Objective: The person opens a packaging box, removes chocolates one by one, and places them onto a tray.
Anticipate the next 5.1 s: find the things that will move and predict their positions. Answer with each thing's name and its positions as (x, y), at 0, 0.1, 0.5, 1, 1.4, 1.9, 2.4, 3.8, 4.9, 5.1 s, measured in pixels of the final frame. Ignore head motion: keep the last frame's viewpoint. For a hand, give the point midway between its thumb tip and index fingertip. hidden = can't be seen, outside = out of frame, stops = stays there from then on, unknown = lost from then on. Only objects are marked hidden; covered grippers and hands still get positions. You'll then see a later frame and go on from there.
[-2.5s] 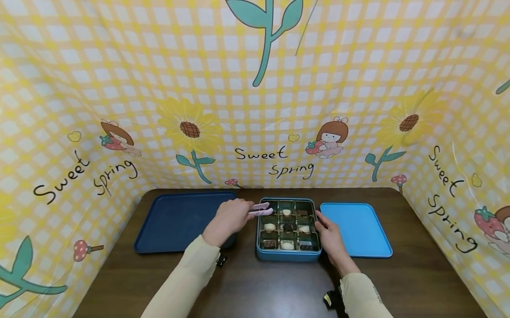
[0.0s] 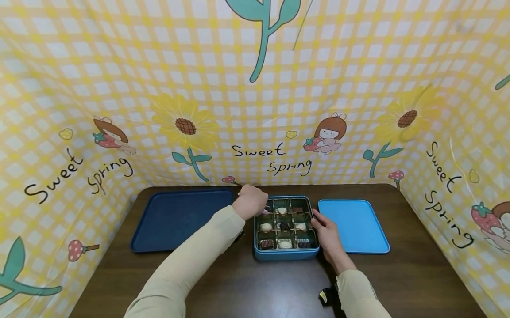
pink tongs: (265, 211) (265, 211) (263, 207) (259, 192) (248, 187) (234, 191) (218, 201) (216, 204) (253, 192) (261, 195)
dark round chocolate: (268, 208) (268, 209) (267, 204) (267, 189) (259, 184) (245, 186) (228, 195) (224, 201) hidden hidden
left hand: (250, 207) (249, 207) (244, 205) (244, 195) (236, 190) (222, 193) (207, 203) (204, 206) (242, 193) (249, 196)

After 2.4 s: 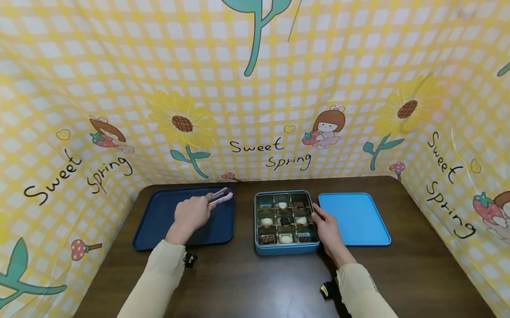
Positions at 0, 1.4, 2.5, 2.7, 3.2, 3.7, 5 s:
pink tongs: (218, 198) (216, 201) (253, 188) (261, 191) (269, 195) (275, 201) (283, 203)
left hand: (207, 200) (204, 203) (241, 189) (249, 192) (257, 195) (259, 204) (267, 201)

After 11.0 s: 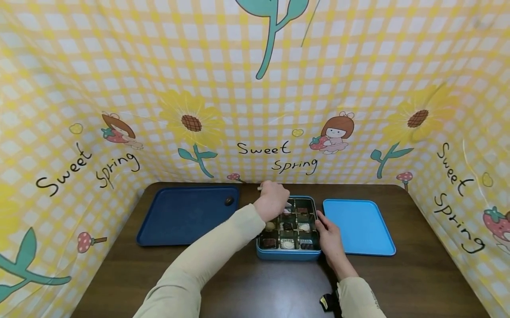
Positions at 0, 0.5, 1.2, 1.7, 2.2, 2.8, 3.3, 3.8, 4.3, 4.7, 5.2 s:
pink tongs: (287, 208) (287, 209) (286, 210) (282, 203) (276, 199) (263, 195) (247, 193) (231, 191) (216, 195) (206, 199) (205, 203)
white heart-shaped chocolate: hidden hidden (287, 210) (288, 207) (285, 202) (274, 195) (259, 193) (243, 190) (227, 194) (218, 197) (216, 202)
left hand: (271, 202) (272, 200) (273, 206) (263, 203) (262, 203) (250, 197) (236, 196) (220, 195) (206, 198) (197, 202) (197, 207)

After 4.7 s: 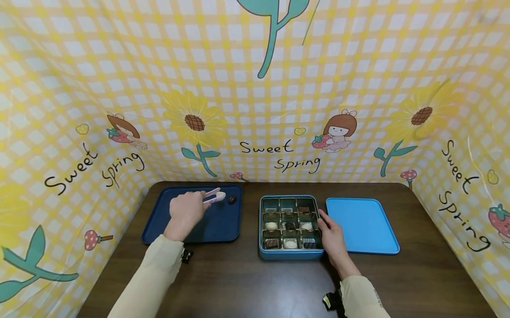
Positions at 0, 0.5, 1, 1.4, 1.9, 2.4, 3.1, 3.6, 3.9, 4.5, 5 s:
pink tongs: (210, 198) (209, 201) (210, 202) (211, 198) (232, 191) (268, 193) (293, 204) (296, 204) (299, 205) (306, 207) (306, 208)
left hand: (201, 201) (200, 205) (201, 206) (200, 202) (220, 193) (256, 195) (280, 206) (280, 207) (279, 206) (287, 203) (286, 208)

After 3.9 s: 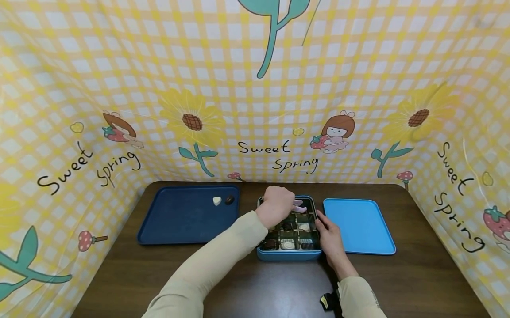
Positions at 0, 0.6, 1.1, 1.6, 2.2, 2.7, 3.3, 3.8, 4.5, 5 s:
pink tongs: (297, 206) (304, 208) (304, 208) (302, 207) (304, 209) hidden hidden (303, 207) (297, 200) (290, 195)
brown rectangular chocolate: hidden hidden hidden hidden hidden hidden hidden (306, 207) (304, 200) (300, 194)
left hand: (277, 207) (285, 204) (284, 209) (283, 207) (286, 202) (288, 202) (287, 208) (283, 206) (278, 199) (274, 195)

